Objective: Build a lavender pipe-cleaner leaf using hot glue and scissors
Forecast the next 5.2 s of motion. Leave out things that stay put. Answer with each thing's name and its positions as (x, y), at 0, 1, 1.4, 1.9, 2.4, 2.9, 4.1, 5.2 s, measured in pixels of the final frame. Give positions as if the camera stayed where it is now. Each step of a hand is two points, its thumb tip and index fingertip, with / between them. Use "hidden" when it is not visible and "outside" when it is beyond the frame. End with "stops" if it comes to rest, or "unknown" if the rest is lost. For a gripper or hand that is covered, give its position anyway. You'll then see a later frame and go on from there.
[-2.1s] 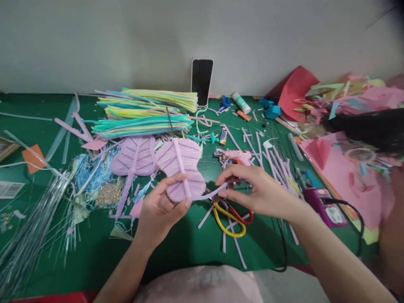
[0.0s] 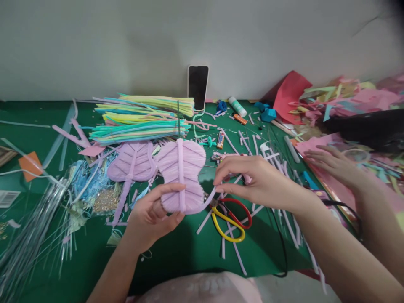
lavender pipe-cleaner leaf with green wire stem and edging strip: (181, 175) (180, 174) (180, 173) (183, 173) (179, 168) (183, 169) stops
right hand: (215, 190)/(218, 190) (213, 182)/(216, 177) (216, 181)/(219, 182) (214, 177)/(216, 178) (213, 178)/(213, 180) (214, 179)/(213, 178) (213, 178)/(213, 179) (210, 176)/(211, 176)

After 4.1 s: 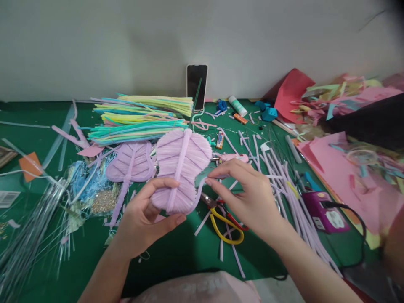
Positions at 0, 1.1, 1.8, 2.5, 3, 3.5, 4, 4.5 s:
left hand: (188, 215)/(174, 188) (189, 216)/(177, 190) (190, 217)/(178, 191) (188, 215)/(175, 194) (182, 211)/(171, 193) (184, 220)/(179, 193) (183, 222)/(184, 192) (185, 223)/(182, 192)
right hand: (210, 179)/(210, 180) (207, 178)/(207, 177) (204, 178)/(207, 176) (202, 179)/(207, 177) (201, 176)/(211, 173) (205, 178)/(203, 179) (208, 179)/(205, 179) (210, 180)/(202, 179)

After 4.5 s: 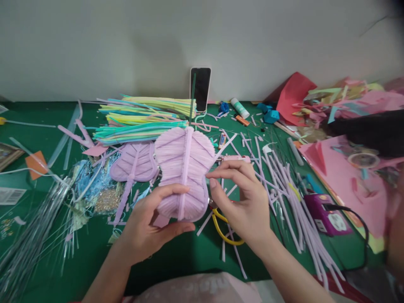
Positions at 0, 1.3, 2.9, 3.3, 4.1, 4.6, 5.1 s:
right hand: (214, 180)/(207, 179) (207, 185)/(205, 181) stops

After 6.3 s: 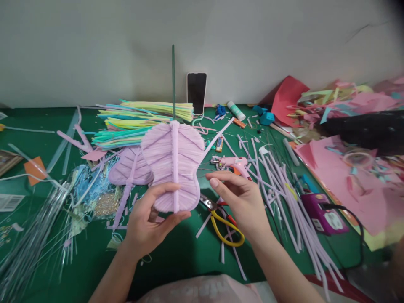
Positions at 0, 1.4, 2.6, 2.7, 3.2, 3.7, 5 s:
lavender pipe-cleaner leaf with green wire stem and edging strip: (174, 166) (177, 166) (182, 170) (182, 170) (183, 171) stops
left hand: (187, 209)/(178, 190) (188, 209)/(181, 190) (191, 217)/(186, 193) (190, 217)/(186, 193) (191, 214)/(188, 192) (191, 215)/(187, 193) (193, 217)/(190, 196)
right hand: (211, 180)/(207, 178) (202, 185)/(202, 196) (198, 189)/(199, 184) (198, 188)/(199, 182) (200, 187)/(199, 183) (201, 186)/(197, 184) (203, 180)/(208, 179)

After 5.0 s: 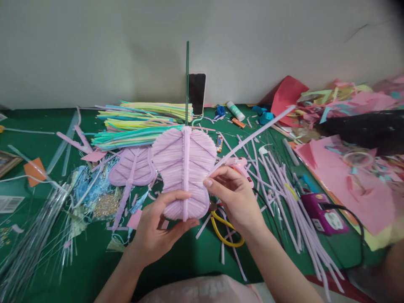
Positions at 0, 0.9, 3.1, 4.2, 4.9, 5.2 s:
lavender pipe-cleaner leaf with green wire stem and edging strip: (185, 172) (184, 172) (168, 181) (153, 171) stops
left hand: (193, 218)/(190, 197) (191, 214)/(189, 195) (179, 177)/(141, 161) (169, 173)/(112, 162) (164, 172)/(108, 161) (166, 173)/(113, 162)
right hand: (203, 181)/(208, 180) (197, 185)/(204, 185) (188, 198)/(187, 183) (197, 193)/(195, 194) (200, 190)/(196, 187) (198, 185)/(194, 184)

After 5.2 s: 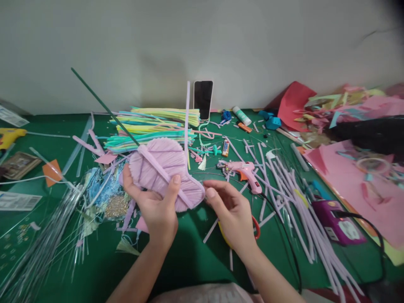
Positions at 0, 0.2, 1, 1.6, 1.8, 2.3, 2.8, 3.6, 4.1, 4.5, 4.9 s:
lavender pipe-cleaner leaf with green wire stem and edging strip: (163, 173) (164, 173) (159, 172) (161, 175) (159, 174) (156, 173) (170, 176) (175, 177) (178, 179) (183, 182) (183, 182)
left hand: (177, 175)/(128, 164) (179, 176)/(128, 164) (169, 171)/(128, 165) (173, 171)/(129, 167) (170, 171)/(125, 167) (170, 172)/(119, 168) (183, 177)/(141, 164) (188, 181)/(145, 165) (188, 178)/(166, 159) (193, 181)/(175, 161) (192, 180)/(174, 161)
right hand: (208, 188)/(203, 187) (202, 189)/(200, 193) (225, 184)/(222, 197) (193, 192)/(195, 197) (191, 196)/(193, 197) (186, 204)/(185, 204) (198, 186)/(196, 181) (195, 190)/(198, 188) (213, 178)/(207, 178) (218, 169)/(219, 171) (218, 174)/(220, 175)

